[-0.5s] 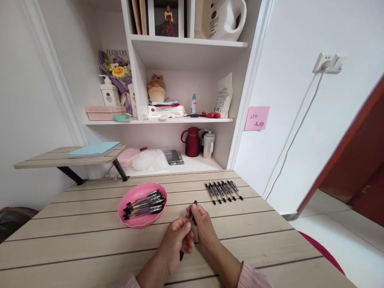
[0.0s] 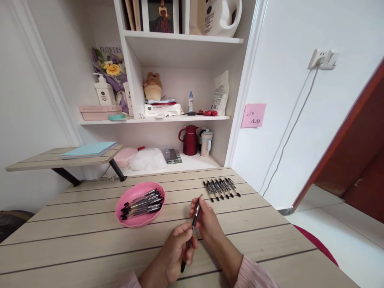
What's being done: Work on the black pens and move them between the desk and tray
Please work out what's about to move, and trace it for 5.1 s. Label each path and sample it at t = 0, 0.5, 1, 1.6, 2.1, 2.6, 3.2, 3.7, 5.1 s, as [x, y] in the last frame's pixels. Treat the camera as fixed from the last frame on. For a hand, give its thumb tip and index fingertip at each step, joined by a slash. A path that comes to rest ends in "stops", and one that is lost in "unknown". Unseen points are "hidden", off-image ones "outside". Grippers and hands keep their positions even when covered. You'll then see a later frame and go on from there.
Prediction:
black pen: [190, 238] [184, 237] [184, 235] [184, 235] [183, 234] [182, 237] stops
clear and black pen cap: [197, 208] [197, 203] [204, 185] [200, 186] stops
left hand: [195, 229]/[198, 226] [189, 225]/[191, 220] [188, 224]/[191, 219] [187, 222]/[192, 220] [186, 220]/[190, 221] [186, 218]/[189, 225] [187, 219]/[190, 226] stops
right hand: [202, 197]/[194, 202] [193, 205]/[196, 207] [206, 190]/[207, 189] [201, 189]/[203, 188] [186, 202]/[188, 214] [186, 204]/[186, 210] [188, 204]/[185, 211] [189, 204]/[185, 210] [201, 204]/[202, 203]

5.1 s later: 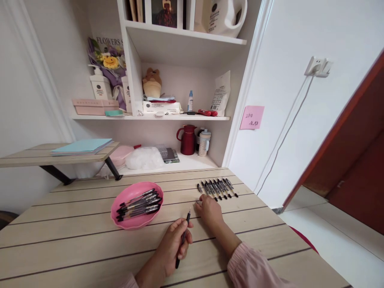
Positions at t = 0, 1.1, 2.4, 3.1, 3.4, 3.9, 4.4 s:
right hand: [200, 204]/[201, 203] [203, 196]/[205, 196] [202, 193]/[204, 193] [204, 192]/[207, 192] [212, 189]/[212, 191] [206, 194]/[207, 196] [206, 195]/[208, 196]

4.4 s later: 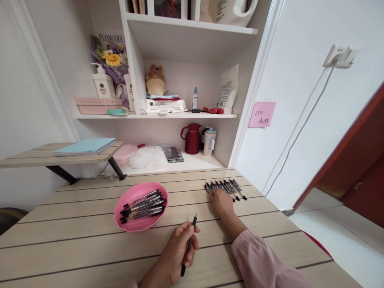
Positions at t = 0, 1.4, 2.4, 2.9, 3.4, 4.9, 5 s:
black pen: [189, 246] [206, 192] [206, 192] stops
left hand: [193, 224]/[199, 231] [182, 218]/[185, 213] [184, 220]/[186, 214] [185, 220]/[186, 214] [186, 221]/[187, 214] [141, 214]/[145, 213] [141, 215]/[145, 213]
right hand: [212, 196]/[214, 197] [210, 201]/[209, 202] [209, 200]/[210, 197] [209, 199]/[211, 200] [209, 199]/[211, 200] [183, 242]/[186, 250] [184, 241]/[186, 250]

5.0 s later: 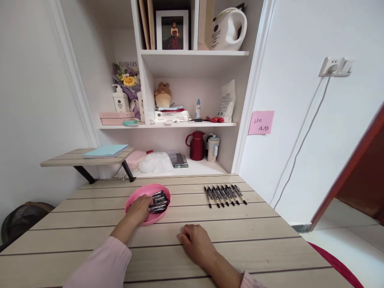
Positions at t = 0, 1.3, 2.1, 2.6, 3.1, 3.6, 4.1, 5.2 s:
black pen: hidden [197, 236] [200, 242] [189, 231] [181, 222] stops
clear and black pen cap: hidden [201, 213] [216, 207] [193, 215] [189, 211] [202, 193] [200, 193] [203, 193]
left hand: [148, 210]/[151, 209] [202, 221]/[202, 229] [206, 232]/[209, 232] [200, 222]/[198, 227] [189, 213]/[188, 218] [190, 212]/[189, 215] stops
right hand: [183, 235]/[185, 243] [204, 204]/[196, 211] [221, 196]/[215, 200] [195, 208]/[191, 216] [193, 221]/[191, 220] [208, 196]/[207, 197] stops

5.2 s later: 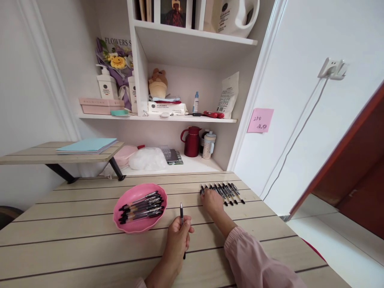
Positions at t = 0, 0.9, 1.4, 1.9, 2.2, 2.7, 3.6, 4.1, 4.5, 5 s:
black pen: [183, 230] [191, 238] [192, 237] [191, 238] [191, 237] [190, 238] [189, 237] [187, 234] [184, 224] [200, 196]
left hand: [191, 220]/[190, 221] [197, 223]/[197, 227] [199, 223]/[198, 226] [197, 223]/[198, 229] [197, 223]/[197, 229] [195, 223]/[196, 228] [194, 223]/[196, 228] [190, 219]/[190, 222] [183, 215]/[183, 213] [185, 216]/[188, 213]
right hand: [204, 196]/[205, 197] [194, 207]/[194, 214] [196, 207]/[193, 214] [197, 207]/[193, 213] [198, 206]/[193, 209] [207, 210]/[205, 212] [207, 201]/[207, 202] [201, 216]/[200, 223] [195, 240]/[193, 245] [205, 207]/[205, 206]

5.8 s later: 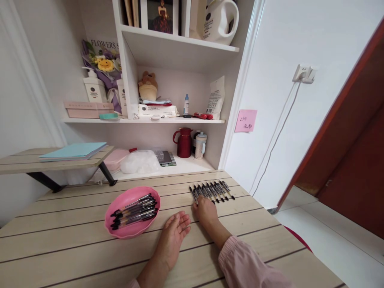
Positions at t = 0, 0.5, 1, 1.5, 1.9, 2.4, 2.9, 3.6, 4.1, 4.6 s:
black pen: hidden hidden hidden hidden hidden [184, 247] [189, 260] [183, 253] [182, 243] [181, 244]
clear and black pen cap: hidden hidden hidden hidden hidden [187, 219] [194, 211] [202, 203] [190, 190] [191, 190]
left hand: [179, 216]/[183, 213] [179, 216]/[183, 213] [181, 217]/[183, 213] [139, 207]/[143, 203] [138, 209]/[139, 208] [188, 229]/[188, 232] [198, 240]/[198, 238] [188, 235]/[191, 236] [185, 230]/[188, 233] [185, 230]/[189, 232]
right hand: [197, 204]/[199, 204] [198, 202]/[199, 204] [194, 223]/[194, 223] [178, 241]/[179, 240] [179, 242]/[179, 241] [191, 214]/[183, 222] unknown

